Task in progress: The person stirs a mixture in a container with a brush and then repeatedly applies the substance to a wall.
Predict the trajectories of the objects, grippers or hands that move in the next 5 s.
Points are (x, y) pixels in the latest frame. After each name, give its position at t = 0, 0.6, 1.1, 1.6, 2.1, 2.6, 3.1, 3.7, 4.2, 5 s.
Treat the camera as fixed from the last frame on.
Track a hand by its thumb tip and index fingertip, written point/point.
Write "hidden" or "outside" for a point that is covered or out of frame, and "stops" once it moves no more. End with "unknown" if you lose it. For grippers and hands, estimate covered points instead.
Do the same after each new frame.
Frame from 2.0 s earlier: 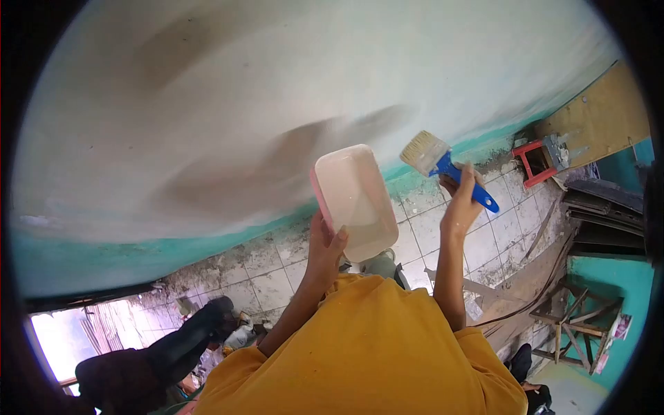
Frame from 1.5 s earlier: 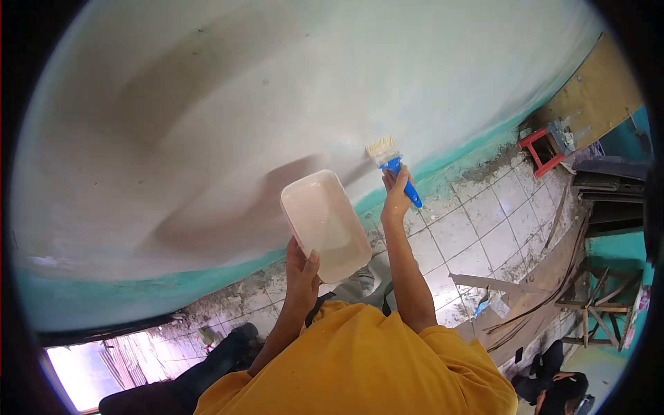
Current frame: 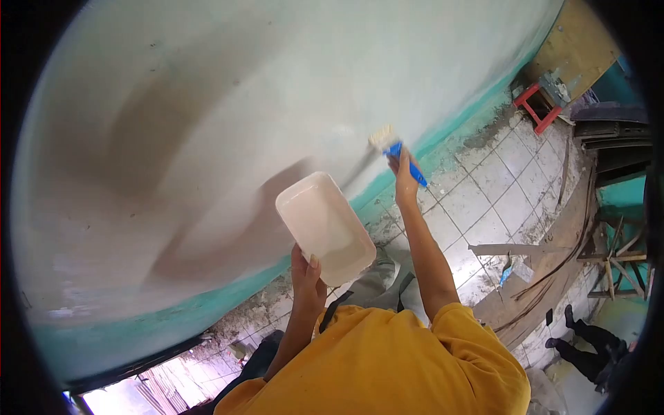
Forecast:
pink rectangular plastic container: (326, 228) (327, 229) (332, 222) (343, 222) (354, 219) (390, 177) (447, 150) (450, 134) (431, 146) (480, 99)
blue-handled paintbrush: (395, 153) (402, 117) (413, 105) (406, 150) (413, 138) (469, 121) (523, 154) (527, 141) (517, 111) hidden
left hand: (315, 258)/(308, 236) (317, 259)/(310, 237) (325, 253)/(316, 231) (338, 255)/(326, 233) (349, 253)/(336, 231) (389, 213)/(367, 194) (456, 180)/(424, 163) (457, 166)/(426, 148) (427, 177)/(409, 157) (487, 124)/(457, 112)
right hand: (406, 150)/(400, 146) (418, 121)/(409, 114) (429, 105)/(420, 100) (415, 147)/(412, 148) (424, 135)/(417, 133) (487, 120)/(474, 115) (525, 140)/(516, 141) (532, 129)/(522, 131) (535, 106)/(520, 100) unknown

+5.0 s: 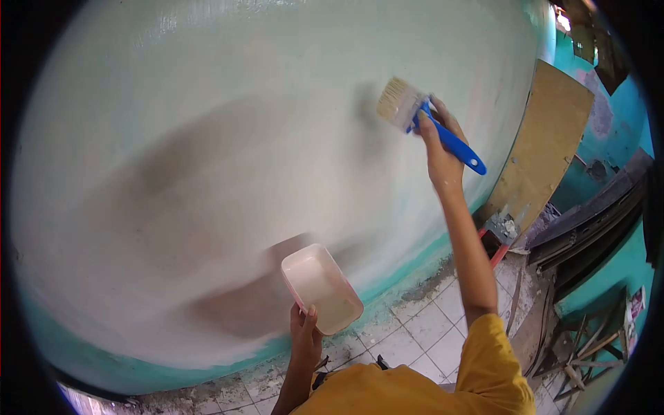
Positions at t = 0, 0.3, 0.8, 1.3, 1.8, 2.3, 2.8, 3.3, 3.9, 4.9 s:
pink rectangular plastic container: (322, 288) (335, 287) (349, 290) (340, 287) (321, 298) (317, 301) (319, 303) (315, 303) (313, 300) (325, 293)
blue-handled paintbrush: (424, 120) (396, 165) (405, 83) (395, 150) (375, 243) (372, 209) (376, 164) (365, 223) (351, 262) (376, 301)
left hand: (311, 309)/(307, 295) (329, 307)/(319, 297) (346, 311)/(334, 302) (334, 307)/(325, 298) (313, 315)/(306, 307) (306, 317)/(304, 309) (310, 320)/(304, 310) (307, 319)/(302, 311) (304, 317)/(299, 307) (332, 313)/(312, 301)
right hand: (425, 118)/(428, 103) (400, 167)/(392, 159) (406, 88)/(404, 75) (402, 152)/(392, 142) (379, 239)/(371, 232) (379, 211)/(368, 204) (377, 170)/(370, 162) (368, 222)/(357, 215) (355, 267)/(349, 259) (368, 297)/(368, 287)

